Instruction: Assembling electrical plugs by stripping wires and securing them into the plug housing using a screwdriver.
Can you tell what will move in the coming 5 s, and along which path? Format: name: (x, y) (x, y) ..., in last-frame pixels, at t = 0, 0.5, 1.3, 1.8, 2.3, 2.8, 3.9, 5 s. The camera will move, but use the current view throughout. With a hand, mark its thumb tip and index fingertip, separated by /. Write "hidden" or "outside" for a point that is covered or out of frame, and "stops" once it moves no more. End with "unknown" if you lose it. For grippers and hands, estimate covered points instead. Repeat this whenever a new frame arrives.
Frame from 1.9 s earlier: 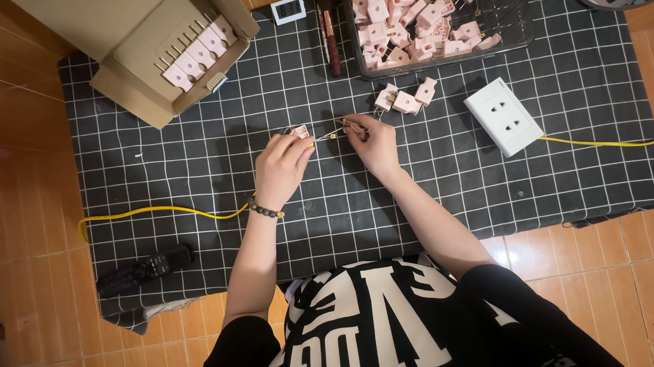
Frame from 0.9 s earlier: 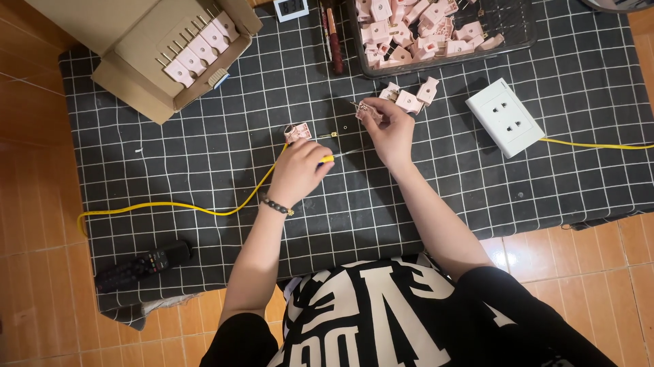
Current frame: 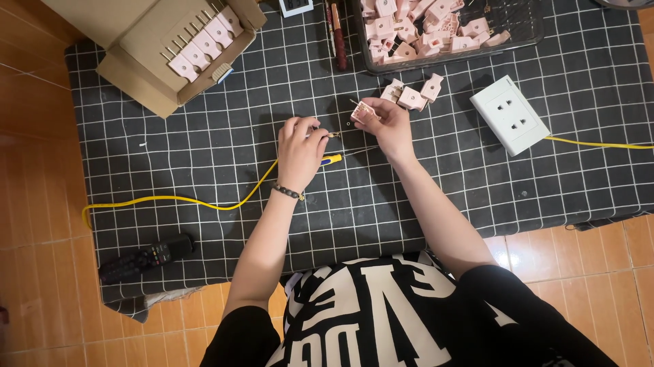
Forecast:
yellow-handled screwdriver: (336, 158) (336, 158) (336, 158) (336, 158) (337, 162) (309, 136) (306, 133) (314, 137)
pink plug body with prongs: (363, 113) (356, 117) (346, 131) (347, 133) (360, 115) (369, 103) (357, 113) (352, 119)
left hand: (326, 137)/(324, 135) (326, 139)/(326, 136) (325, 138)/(333, 133) (323, 138)/(333, 135) (330, 177)/(332, 155) (294, 134)/(302, 130) (302, 137)/(297, 131) (312, 139)/(317, 132)
right hand: (360, 111)/(363, 101) (350, 119)/(354, 105) (340, 144)/(337, 121) (338, 141)/(336, 124) (353, 119)/(356, 104) (365, 105)/(368, 93) (353, 115)/(358, 100) (350, 126)/(353, 108)

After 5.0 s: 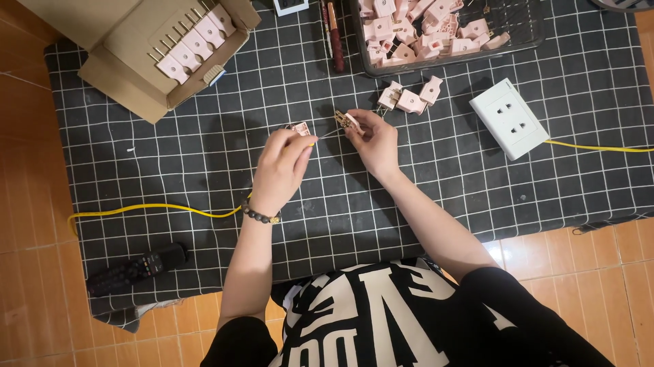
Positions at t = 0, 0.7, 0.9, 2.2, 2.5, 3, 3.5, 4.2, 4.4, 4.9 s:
yellow-handled screwdriver: (312, 143) (308, 143) (311, 141) (312, 141) (314, 143) (317, 140) (348, 174) stops
pink plug body with prongs: (349, 122) (350, 120) (351, 121) (353, 119) (352, 120) (369, 107) (367, 110) (351, 120) (342, 123) (341, 129)
pink plug cover half: (300, 128) (300, 128) (300, 128) (300, 128) (300, 128) (299, 131) (298, 134) (316, 136) (319, 137) (326, 133)
left hand: (309, 146)/(314, 138) (305, 144)/(297, 117) (311, 146)/(317, 126) (311, 144)/(306, 115) (312, 149)/(320, 128) (317, 143)/(313, 124) (314, 147)/(307, 122) (320, 144)/(317, 126) (324, 144)/(321, 124) (318, 141)/(319, 124)
right hand: (347, 130)/(350, 111) (351, 127)/(353, 109) (349, 127)/(351, 109) (353, 126)/(354, 108) (352, 127)/(352, 109) (366, 112)/(373, 93) (363, 110)/(359, 99) (362, 112)/(344, 104) (345, 125)/(335, 114) (334, 134)/(331, 118)

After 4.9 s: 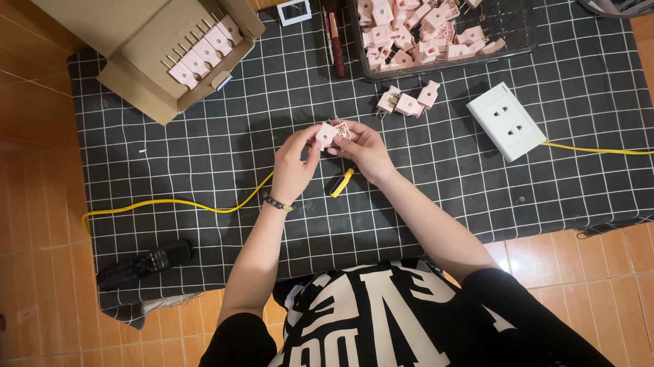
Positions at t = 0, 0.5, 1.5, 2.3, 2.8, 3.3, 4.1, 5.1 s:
pink plug body with prongs: (341, 131) (348, 129) (347, 131) (342, 133) (339, 129) (335, 136) (358, 114) (332, 137)
pink plug cover half: (326, 135) (328, 148) (335, 155) (330, 147) (329, 140) (333, 138) (357, 114) (331, 137)
left hand: (318, 142)/(320, 127) (329, 156)/(327, 130) (328, 160)/(331, 152) (319, 144)/(318, 132) (334, 154)/(323, 134) (335, 152)/(332, 135) (300, 136)/(301, 129) (324, 146)/(328, 141)
right hand: (334, 137)/(331, 122) (342, 130)/(339, 119) (346, 133)/(338, 121) (331, 142)/(333, 125) (351, 126)/(335, 116) (344, 133)/(329, 120) (360, 115)/(351, 110) (324, 149)/(327, 139)

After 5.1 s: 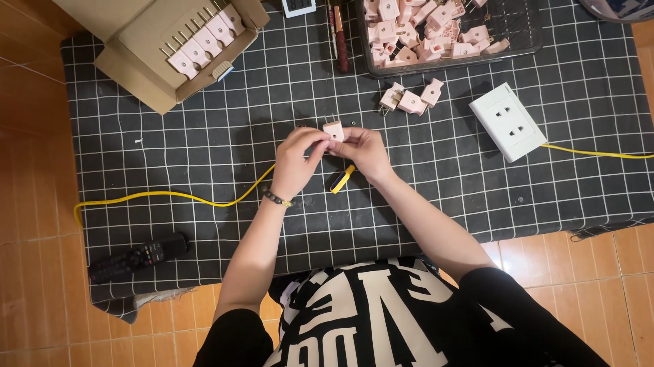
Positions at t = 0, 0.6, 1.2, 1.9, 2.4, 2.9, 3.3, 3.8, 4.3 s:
pink plug body with prongs: (333, 133) (330, 136) (320, 130) (309, 127) (325, 135) (326, 137) (329, 139) (324, 135) (325, 132)
pink plug cover half: (333, 133) (330, 136) (320, 130) (309, 127) (325, 135) (326, 137) (329, 139) (324, 135) (325, 132)
left hand: (326, 142)/(330, 137) (327, 140)/(319, 132) (316, 132)/(313, 121) (305, 128)/(303, 115) (324, 136)/(321, 122) (325, 138)/(323, 123) (327, 139)/(326, 125) (321, 135)/(320, 123) (324, 136)/(321, 124)
right hand: (325, 144)/(328, 135) (321, 150)/(326, 134) (328, 145)/(324, 126) (354, 126)/(356, 120) (354, 124)/(355, 121) (333, 134)/(332, 132) (337, 130)/(332, 129) (334, 139)/(327, 135) (323, 147)/(321, 131)

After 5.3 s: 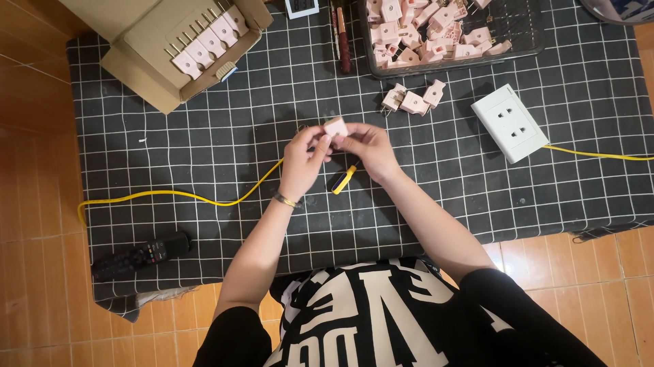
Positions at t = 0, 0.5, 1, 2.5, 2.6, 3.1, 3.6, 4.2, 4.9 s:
yellow-handled screwdriver: (349, 172) (316, 132) (322, 138) stops
pink plug body with prongs: (335, 128) (376, 98) (366, 104) (366, 110) stops
pink plug cover half: (335, 128) (376, 98) (366, 104) (366, 110) stops
left hand: (328, 136)/(329, 130) (305, 139)/(312, 128) (326, 143)/(322, 133) (318, 139)/(320, 125) (309, 136)/(307, 118) (310, 136)/(301, 110) (318, 137)/(307, 110) (311, 136)/(307, 113) (309, 136)/(307, 114)
right hand: (331, 140)/(332, 130) (371, 105)/(371, 99) (360, 113)/(365, 106) (358, 119)/(371, 110) stops

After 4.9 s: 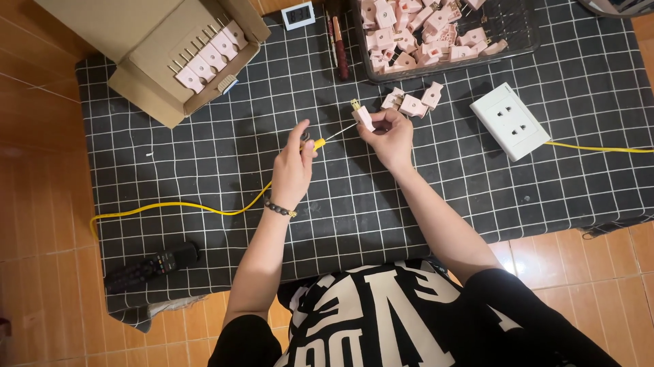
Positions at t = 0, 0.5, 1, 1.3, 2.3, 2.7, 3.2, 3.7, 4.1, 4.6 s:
yellow-handled screwdriver: (319, 144) (321, 142) (322, 145) (322, 140) (326, 150) (327, 154) (327, 154) (327, 154) (327, 154) (322, 146)
pink plug body with prongs: (363, 118) (365, 118) (364, 119) (380, 102) (330, 147) (229, 111) (211, 104) (193, 97) (178, 92) (178, 92)
pink plug cover half: (363, 118) (365, 118) (364, 119) (380, 102) (330, 147) (229, 111) (211, 104) (193, 97) (178, 92) (178, 92)
left hand: (309, 143)/(307, 121) (316, 146)/(321, 127) (318, 149)/(326, 134) (321, 143)/(317, 127) (326, 146)/(320, 136) (223, 112)/(217, 102) (173, 82)/(172, 88) (172, 74)/(172, 75) (254, 99)/(247, 107) (317, 160)/(322, 144)
right hand: (355, 126)/(367, 119) (358, 126)/(369, 119) (355, 128)/(367, 119) (370, 112)/(383, 104) (327, 157)/(327, 144) (331, 152)/(332, 139) (339, 149)/(336, 142) (339, 148)/(336, 143) (340, 145)/(337, 140) (430, 65)/(443, 54)

